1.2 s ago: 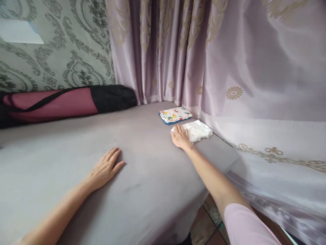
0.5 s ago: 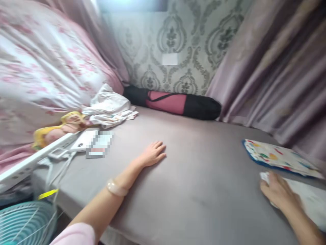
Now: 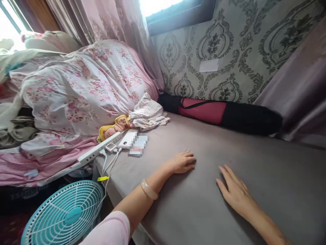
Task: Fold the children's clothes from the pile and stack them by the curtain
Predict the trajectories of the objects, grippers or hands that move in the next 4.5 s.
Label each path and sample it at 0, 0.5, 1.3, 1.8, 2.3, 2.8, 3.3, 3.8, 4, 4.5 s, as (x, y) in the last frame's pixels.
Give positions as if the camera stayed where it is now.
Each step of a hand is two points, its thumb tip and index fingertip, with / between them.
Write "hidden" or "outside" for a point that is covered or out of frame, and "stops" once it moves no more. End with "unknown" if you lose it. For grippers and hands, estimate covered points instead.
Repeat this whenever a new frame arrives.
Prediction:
pale pink child's shirt: (148, 108) (148, 108) (149, 107) (158, 103) (181, 118) (215, 143) (244, 172) (236, 193) (237, 191) (233, 183)
left hand: (195, 168)/(197, 162) (149, 119)/(149, 123) (137, 108)/(136, 109) (155, 95)/(153, 93) (180, 100)/(177, 97) (226, 114)/(221, 112) (232, 137)/(222, 137) (234, 161)/(229, 164) (235, 161)/(230, 163) unknown
right hand: (221, 179)/(220, 168) (211, 180)/(212, 169) (212, 179)/(212, 169) (212, 179)/(212, 169) (212, 179)/(212, 169) (239, 172)/(232, 165) outside (300, 219)/(288, 213) (274, 184)/(261, 179) (265, 174)/(255, 173)

